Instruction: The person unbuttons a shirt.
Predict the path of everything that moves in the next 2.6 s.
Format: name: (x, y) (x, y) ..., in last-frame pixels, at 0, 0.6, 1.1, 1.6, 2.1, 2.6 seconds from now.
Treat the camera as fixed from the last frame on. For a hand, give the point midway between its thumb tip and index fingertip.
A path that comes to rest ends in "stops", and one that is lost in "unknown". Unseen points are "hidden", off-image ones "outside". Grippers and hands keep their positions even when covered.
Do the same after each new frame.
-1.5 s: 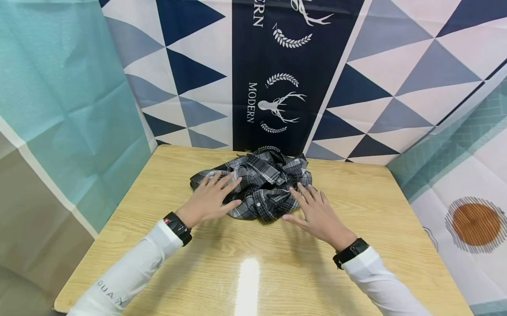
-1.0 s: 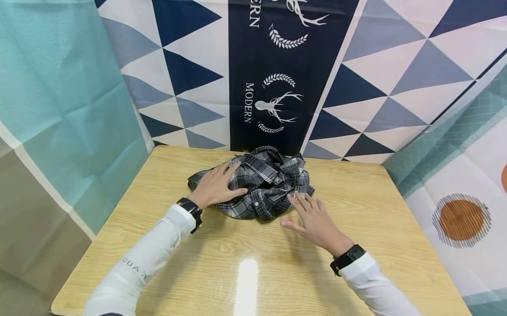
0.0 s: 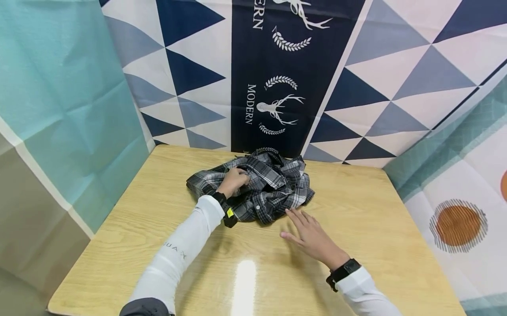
black and gray plaid shirt: (261, 184) (262, 185) (262, 189) (256, 203) (257, 220) (252, 222)
left hand: (255, 176) (261, 168) (246, 179) (244, 188) (239, 196) (235, 193)
right hand: (293, 221) (297, 204) (311, 181) (301, 203) (303, 201) (302, 227)

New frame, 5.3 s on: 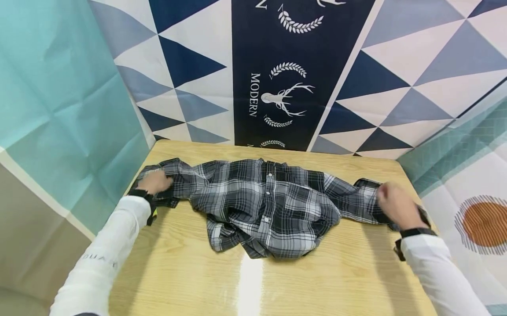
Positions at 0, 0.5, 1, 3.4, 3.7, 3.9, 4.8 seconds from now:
black and gray plaid shirt: (265, 204) (266, 201) (265, 191) (262, 212) (260, 211) (262, 203) (268, 193)
left hand: (174, 177) (204, 179) (207, 179) (239, 240) (240, 230) (243, 218) (269, 196)

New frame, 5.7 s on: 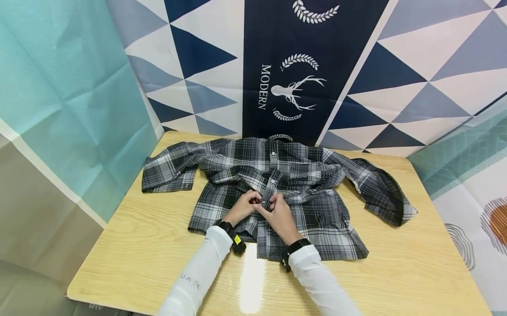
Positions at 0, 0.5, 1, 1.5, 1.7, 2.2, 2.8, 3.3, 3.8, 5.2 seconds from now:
right hand: (271, 202) (273, 207) (275, 203) (276, 202) (276, 202) (276, 204) (275, 207) (276, 206) (278, 204) (296, 200)

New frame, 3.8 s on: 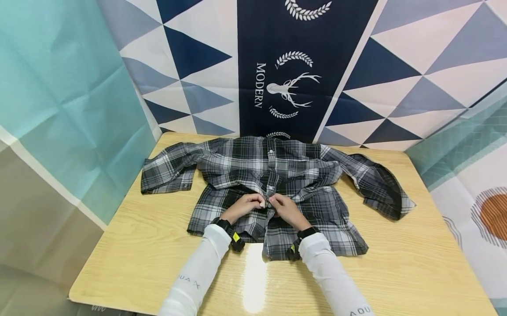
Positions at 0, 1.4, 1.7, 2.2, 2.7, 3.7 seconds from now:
left hand: (271, 204) (266, 200) (267, 200) (269, 195) (280, 170) (280, 176)
right hand: (277, 202) (294, 197) (282, 189) (285, 184) (286, 170) (284, 176)

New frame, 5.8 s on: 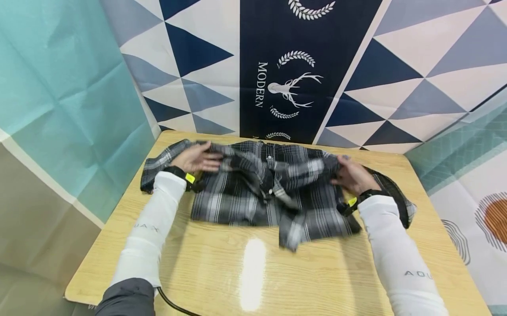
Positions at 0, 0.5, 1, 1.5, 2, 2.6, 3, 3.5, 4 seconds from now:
black and gray plaid shirt: (272, 180) (269, 167) (270, 187) stops
left hand: (216, 141) (203, 156) (199, 200) (261, 199) (272, 204) (277, 206) (277, 207) stops

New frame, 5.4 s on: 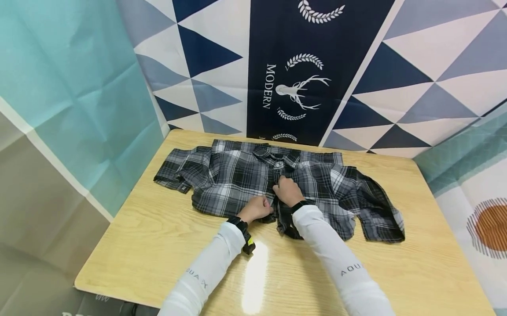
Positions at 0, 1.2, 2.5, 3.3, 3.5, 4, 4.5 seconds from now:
left hand: (278, 210) (282, 200) (275, 201) (275, 202) (282, 202) (287, 189) (285, 192)
right hand: (285, 186) (284, 201) (290, 197) (286, 188) (288, 189) (290, 193) (287, 190)

